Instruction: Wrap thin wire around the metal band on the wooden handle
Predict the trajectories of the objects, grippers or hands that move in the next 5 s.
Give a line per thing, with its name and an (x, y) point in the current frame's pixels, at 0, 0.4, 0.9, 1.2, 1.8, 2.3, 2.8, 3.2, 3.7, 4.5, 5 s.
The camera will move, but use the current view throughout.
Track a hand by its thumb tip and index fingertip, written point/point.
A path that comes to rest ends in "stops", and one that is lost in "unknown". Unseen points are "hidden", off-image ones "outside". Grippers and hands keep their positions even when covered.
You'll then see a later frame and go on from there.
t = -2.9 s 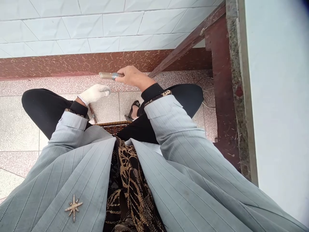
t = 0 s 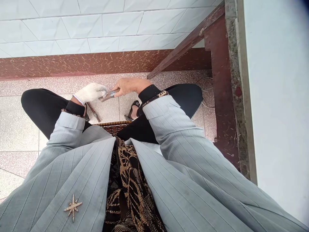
bent wooden handle with metal band: hidden (116, 91) (116, 83) (115, 94) (116, 96) (116, 80) (116, 95) (116, 85) (117, 97) (115, 80) (117, 96)
left hand: (104, 94)/(103, 97) (105, 89)/(106, 92) (108, 93)/(107, 97) (104, 90)/(105, 94) (105, 89)/(105, 92) (110, 93)/(108, 97) (105, 91)/(105, 95) (106, 89)/(106, 91) (107, 92)/(107, 96) stops

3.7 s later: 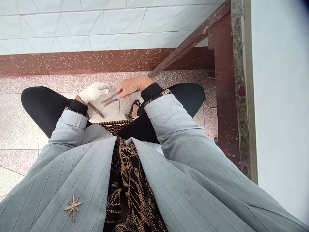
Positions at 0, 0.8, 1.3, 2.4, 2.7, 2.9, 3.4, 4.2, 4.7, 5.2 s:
bent wooden handle with metal band: (118, 96) (116, 79) (117, 95) (116, 95) (118, 81) (121, 69) (117, 91) (118, 73) (118, 94) (120, 75)
right hand: (118, 96)/(119, 97) (113, 83)/(117, 85) (118, 97)/(120, 99) (116, 98)/(117, 99) (113, 84)/(116, 86) (113, 65)/(114, 72) (115, 97)/(116, 96) (111, 76)/(115, 80) (117, 98)/(119, 100) (112, 77)/(117, 82)

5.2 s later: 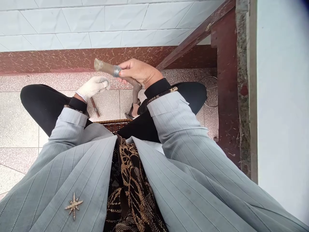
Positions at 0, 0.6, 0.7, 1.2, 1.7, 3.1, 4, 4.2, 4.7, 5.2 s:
bent wooden handle with metal band: (121, 73) (120, 80) (119, 88) (128, 61) (117, 89) (118, 88) (118, 92) (119, 88) (119, 74) (118, 92)
right hand: (113, 75)/(118, 80) (117, 84)/(118, 83) (119, 92)/(119, 92) (119, 57)/(121, 63) (117, 94)/(118, 93) (118, 92)/(118, 94) (119, 96)/(120, 97) (118, 92)/(121, 95) (115, 79)/(118, 79) (117, 96)/(121, 97)

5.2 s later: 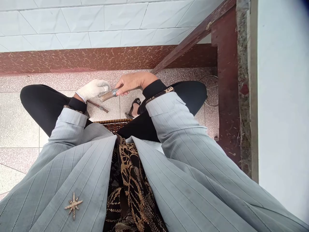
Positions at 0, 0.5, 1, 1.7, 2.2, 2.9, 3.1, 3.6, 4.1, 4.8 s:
bent wooden handle with metal band: (117, 92) (122, 67) (117, 91) (122, 67) (118, 91) (124, 63) (121, 69) (118, 90) (124, 64) (118, 93)
right hand: (117, 96)/(120, 97) (116, 70)/(119, 73) (117, 95)/(119, 95) (117, 69)/(121, 72) (118, 95)/(120, 95) (117, 59)/(121, 65) (117, 73)/(119, 75) (116, 95)/(117, 95) (117, 60)/(121, 68) (119, 96)/(120, 97)

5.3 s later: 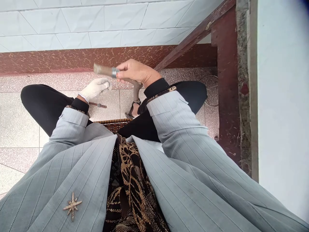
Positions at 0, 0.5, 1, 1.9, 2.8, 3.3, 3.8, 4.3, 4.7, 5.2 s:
bent wooden handle with metal band: (119, 74) (119, 82) (118, 92) (123, 72) (118, 93) (119, 67) (121, 64) (124, 61) (117, 83) (118, 82)
small coil of thin wire: (108, 85) (106, 82) (104, 79) (109, 97) (100, 80) (107, 87) (107, 91) (106, 84) (106, 87) (102, 81)
left hand: (110, 84)/(110, 89) (107, 82)/(107, 87) (106, 77)/(106, 84) (108, 99)/(109, 102) (100, 81)/(103, 84) (106, 88)/(108, 91) (107, 91)/(108, 95) (107, 84)/(108, 89) (107, 89)/(108, 93) (105, 84)/(106, 86)
right hand: (114, 78)/(116, 80) (118, 87)/(119, 86) (116, 97)/(121, 98) (112, 68)/(118, 75) (118, 98)/(120, 98) (111, 67)/(115, 73) unknown

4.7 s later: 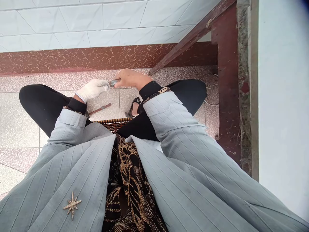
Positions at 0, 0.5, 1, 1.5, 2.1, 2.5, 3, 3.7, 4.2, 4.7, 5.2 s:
bent wooden handle with metal band: (116, 82) (117, 82) (117, 77) (123, 62) (118, 74) (117, 91) (120, 67) (118, 93) (122, 64) (117, 91) (119, 66)
small coil of thin wire: (106, 87) (101, 81) (107, 87) (103, 81) (107, 88) (103, 85) (106, 85) (107, 89) (107, 87) (103, 82) (106, 83)
left hand: (106, 89)/(107, 93) (105, 84)/(106, 86) (107, 88)/(107, 92) (106, 81)/(107, 86) (107, 89)/(108, 92) (103, 86)/(105, 89) (107, 86)/(108, 90) (107, 91)/(107, 94) (109, 88)/(108, 92) (103, 84)/(104, 87) (108, 83)/(109, 88)
right hand: (115, 86)/(117, 86) (115, 85)/(116, 87) (115, 82)/(117, 82) (116, 61)/(118, 66) (115, 79)/(118, 79) (116, 94)/(118, 94) (114, 70)/(120, 73) (118, 96)/(119, 96) (117, 63)/(120, 67) (117, 95)/(116, 95) (112, 67)/(115, 71)

